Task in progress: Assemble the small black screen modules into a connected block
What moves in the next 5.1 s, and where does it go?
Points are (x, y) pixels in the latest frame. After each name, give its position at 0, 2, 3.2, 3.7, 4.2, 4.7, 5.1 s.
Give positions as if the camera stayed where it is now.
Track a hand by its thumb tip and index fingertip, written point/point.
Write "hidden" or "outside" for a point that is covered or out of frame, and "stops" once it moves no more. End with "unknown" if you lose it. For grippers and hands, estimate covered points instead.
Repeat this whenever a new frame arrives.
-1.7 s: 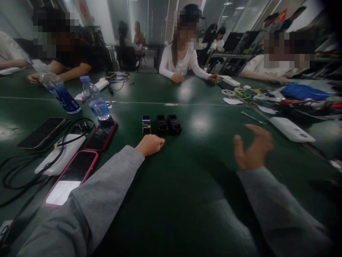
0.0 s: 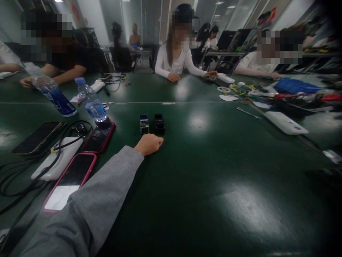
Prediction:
black screen module: hidden (282, 157) (158, 152) stops
black module casing: (159, 124) (159, 124) (159, 124) (159, 124) (162, 124) (165, 125) (169, 125)

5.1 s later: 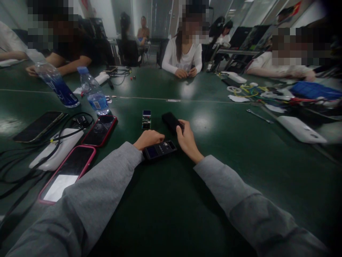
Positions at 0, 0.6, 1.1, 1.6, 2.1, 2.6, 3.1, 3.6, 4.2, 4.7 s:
black module casing: (173, 123) (176, 122) (203, 130) hidden hidden hidden hidden hidden hidden hidden
green circuit board with screen: (146, 120) (146, 120) (146, 120) (146, 120) (146, 120) (146, 120) (152, 120) (155, 119) (157, 119) (161, 119)
right hand: (177, 126)/(178, 120) (182, 123)/(181, 121) (202, 137)/(207, 127) unknown

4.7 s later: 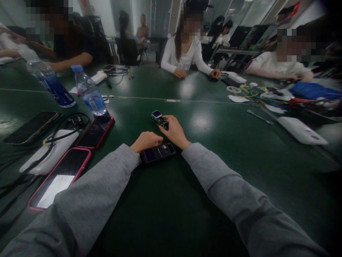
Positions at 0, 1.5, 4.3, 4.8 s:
green circuit board with screen: (160, 120) (171, 118) hidden hidden
right hand: (161, 127)/(162, 118) (169, 121)/(176, 115) unknown

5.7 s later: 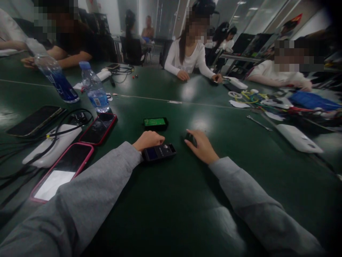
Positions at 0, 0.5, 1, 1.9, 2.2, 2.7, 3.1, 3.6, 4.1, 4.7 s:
black screen module: (159, 153) (158, 154) (178, 134) (187, 127) (187, 127) (184, 127) stops
black module casing: (156, 124) (156, 124) (156, 124) (163, 131) (156, 124) (154, 121) (154, 121) (155, 120) (161, 122) (163, 122)
green circuit board with screen: (155, 122) (155, 122) (155, 122) (163, 130) (154, 121) (153, 117) (154, 116) (155, 117) (161, 119) (163, 120)
left hand: (159, 141)/(158, 146) (160, 142)/(160, 145) (152, 128)/(156, 133) (169, 140)/(166, 137) (161, 134)/(166, 128) (156, 130)/(162, 125) (155, 129)/(163, 125) (155, 130)/(163, 125) (155, 131)/(162, 131) (160, 132)/(167, 133)
right hand: (186, 140)/(186, 130) (166, 163)/(165, 143) (182, 142)/(185, 129) (188, 140)/(192, 125) (188, 140)/(192, 126) (185, 139)/(187, 126) (184, 140)/(187, 126) (183, 140)/(187, 126) (184, 140)/(187, 126) (181, 136)/(186, 126)

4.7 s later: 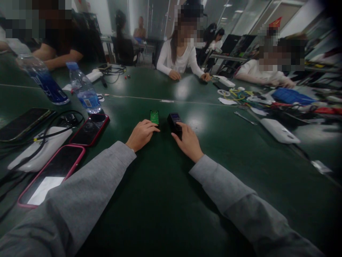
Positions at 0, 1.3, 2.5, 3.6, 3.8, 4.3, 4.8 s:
green circuit board with screen: (154, 118) (154, 118) hidden (150, 122) (149, 123) (150, 122) hidden
left hand: (152, 130)/(159, 130) (144, 123)/(148, 120) (153, 124)/(150, 115) (151, 121)/(148, 118) (151, 120)/(148, 118) (150, 119)/(149, 120) (147, 118)/(146, 117)
right hand: (173, 132)/(177, 123) (150, 128)/(154, 118) (161, 119)/(161, 121) (153, 123)/(156, 118) stops

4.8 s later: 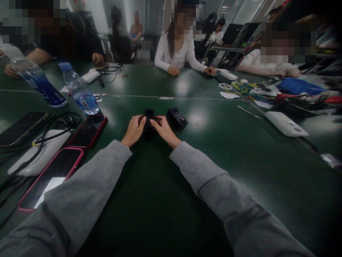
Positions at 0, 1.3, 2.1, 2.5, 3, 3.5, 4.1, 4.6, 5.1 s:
black screen module: (177, 119) (173, 115) (160, 120) (160, 120) (160, 120) (166, 117) (170, 116) stops
black module casing: (150, 121) (149, 122) (151, 122) (151, 123) (151, 122) (147, 119) (147, 118) (148, 118) (131, 108)
left hand: (145, 117)/(144, 116) (151, 122)/(146, 112) (155, 135)/(150, 113) (155, 135)/(150, 113) (155, 135)/(150, 112) (149, 128)/(148, 113) (146, 128)/(146, 115) (149, 127)/(148, 114) (134, 116)/(130, 104)
right hand: (151, 120)/(155, 117) (171, 119)/(173, 111) (158, 128)/(160, 118) (157, 128)/(160, 118) (157, 128)/(161, 117) (163, 125)/(168, 113) (169, 124)/(172, 112) stops

